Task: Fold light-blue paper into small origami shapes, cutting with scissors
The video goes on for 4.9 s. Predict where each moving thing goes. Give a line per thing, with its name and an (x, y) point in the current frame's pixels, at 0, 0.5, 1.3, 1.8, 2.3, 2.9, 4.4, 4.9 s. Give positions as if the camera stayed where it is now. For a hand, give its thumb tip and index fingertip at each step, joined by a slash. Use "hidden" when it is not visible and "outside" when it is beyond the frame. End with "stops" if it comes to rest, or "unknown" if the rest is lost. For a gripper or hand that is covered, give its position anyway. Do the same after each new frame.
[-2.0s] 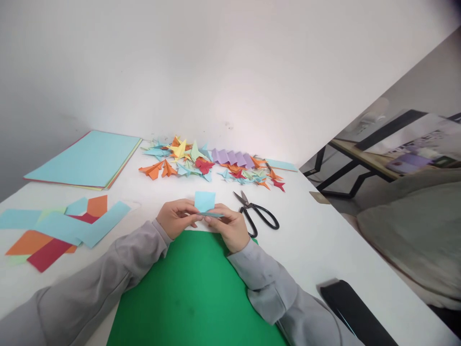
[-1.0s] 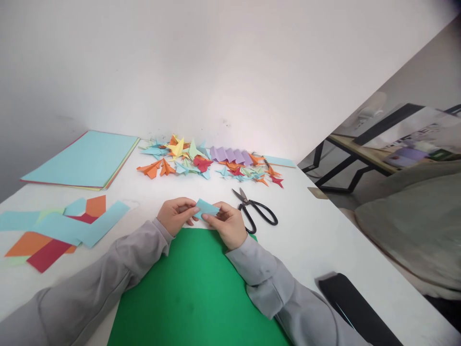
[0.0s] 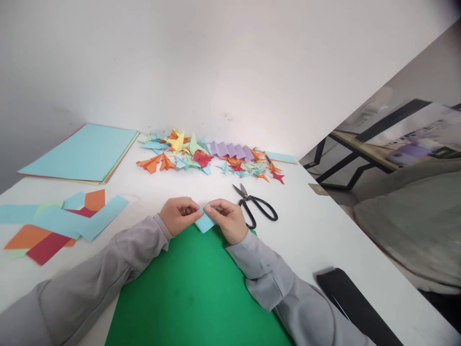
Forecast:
small folded light-blue paper: (205, 221) (204, 222) (203, 214) (202, 212) (202, 213) (202, 214) (198, 221) (202, 219)
left hand: (206, 214)/(201, 215) (205, 214)/(200, 216) (203, 210)/(201, 208) (203, 209)/(200, 208) (202, 209)/(199, 208) (202, 209)/(199, 209) (203, 212)/(194, 209) (207, 208)/(197, 215)

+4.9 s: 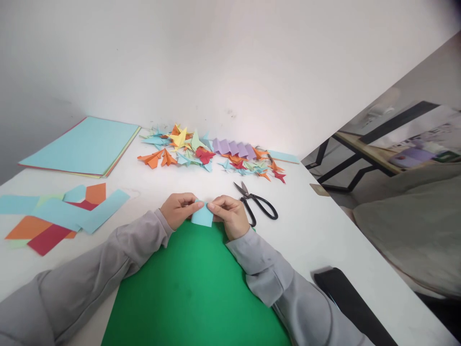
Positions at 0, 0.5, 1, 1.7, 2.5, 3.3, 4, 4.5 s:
left hand: (208, 204)/(198, 210) (207, 202)/(196, 211) (210, 206)/(204, 211) (210, 217)/(203, 217) (203, 202)/(186, 213) (201, 198)/(186, 211) (201, 210)/(195, 216) (199, 204)/(195, 208)
right hand: (207, 206)/(212, 208) (207, 201)/(213, 207) (206, 202)/(212, 208) (204, 206)/(206, 216) (206, 201)/(208, 211) (210, 198)/(211, 207) (204, 205)/(209, 210) (210, 200)/(213, 205)

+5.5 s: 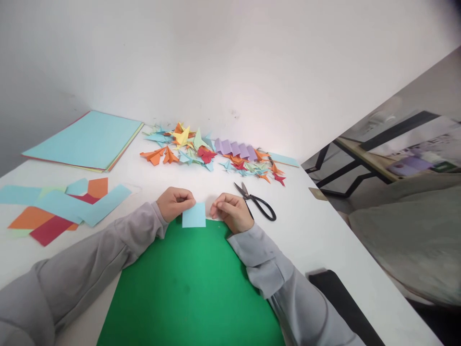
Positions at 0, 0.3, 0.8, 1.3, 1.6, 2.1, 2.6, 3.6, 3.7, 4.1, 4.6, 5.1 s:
small folded light-blue paper: (194, 215) (201, 214) (205, 214) (199, 209) (196, 213) (196, 217) (196, 215) (199, 209) (200, 209) (200, 203) (204, 193) (201, 194)
left hand: (200, 204)/(193, 210) (205, 204)/(195, 210) (201, 195)/(191, 206) (204, 200)/(197, 201) (204, 201)/(201, 204) (205, 210)/(203, 209) (205, 200)/(204, 206) (203, 198)/(203, 196) (203, 198)/(203, 195) (201, 191)/(198, 188) (200, 197)/(204, 184) (204, 208)/(204, 192)
right hand: (214, 204)/(213, 207) (206, 204)/(206, 210) (208, 200)/(209, 208) (206, 203)/(211, 218) (201, 209)/(205, 217) (200, 212)/(205, 220) (204, 206)/(211, 220) (210, 200)/(209, 209) (208, 202)/(209, 211) (209, 200)/(212, 208) (211, 195)/(211, 204) (212, 195)/(208, 200)

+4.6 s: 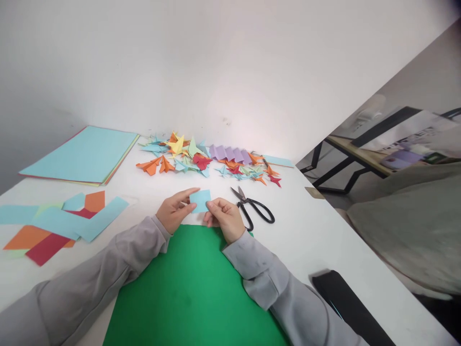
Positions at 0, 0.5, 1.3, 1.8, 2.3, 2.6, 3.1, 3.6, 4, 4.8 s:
left hand: (197, 205)/(200, 192) (201, 216)/(200, 200) (201, 216)/(200, 204) (201, 212)/(198, 205) (202, 212)/(199, 206) (201, 211)/(199, 209) (201, 210)/(195, 210) (204, 215)/(189, 208) (204, 212)/(186, 205) (206, 216)/(189, 206)
right hand: (207, 202)/(208, 212) (208, 203)/(205, 207) (206, 210)/(205, 207) (202, 213)/(203, 208) (205, 208)/(204, 208) (206, 205)/(209, 206) (205, 205)/(212, 206) (206, 204)/(216, 204) (205, 206)/(217, 204) (208, 204)/(219, 198)

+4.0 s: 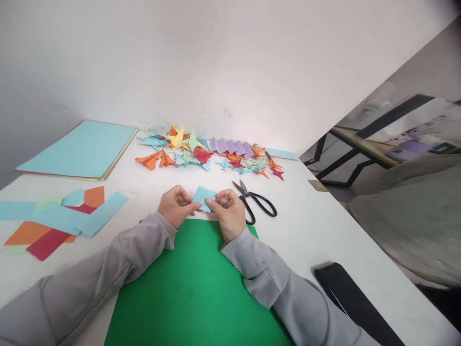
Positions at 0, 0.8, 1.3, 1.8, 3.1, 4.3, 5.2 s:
left hand: (205, 206)/(186, 199) (207, 210)/(189, 200) (205, 204)/(187, 201) (204, 204)/(189, 203) (206, 208)/(190, 196) (205, 211)/(198, 196) (203, 212)/(204, 197)
right hand: (206, 199)/(218, 198) (209, 197)/(220, 192) (209, 197)/(218, 192) (210, 197)/(218, 192) (200, 202)/(208, 212) (203, 206)/(202, 214) (205, 208)/(203, 213)

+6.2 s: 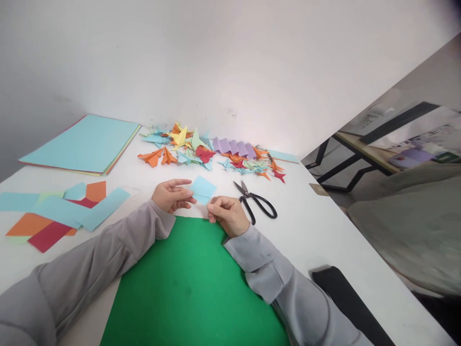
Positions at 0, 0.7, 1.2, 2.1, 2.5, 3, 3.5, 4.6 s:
small folded light-blue paper: (202, 190) (205, 201) (205, 203) (202, 203) (201, 203) (199, 201) (200, 198) (202, 199)
left hand: (196, 195)/(193, 183) (199, 197)/(196, 190) (206, 204)/(197, 198) (201, 196)/(194, 194) (199, 196)/(194, 195) (200, 199)/(196, 190) (200, 199)/(199, 189) (201, 198)/(198, 194)
right hand: (207, 206)/(214, 214) (208, 203)/(211, 210) (201, 208)/(202, 208) (197, 212)/(199, 215) (201, 207)/(201, 219) (209, 203)/(209, 190) (211, 204)/(209, 191) (204, 205)/(213, 208)

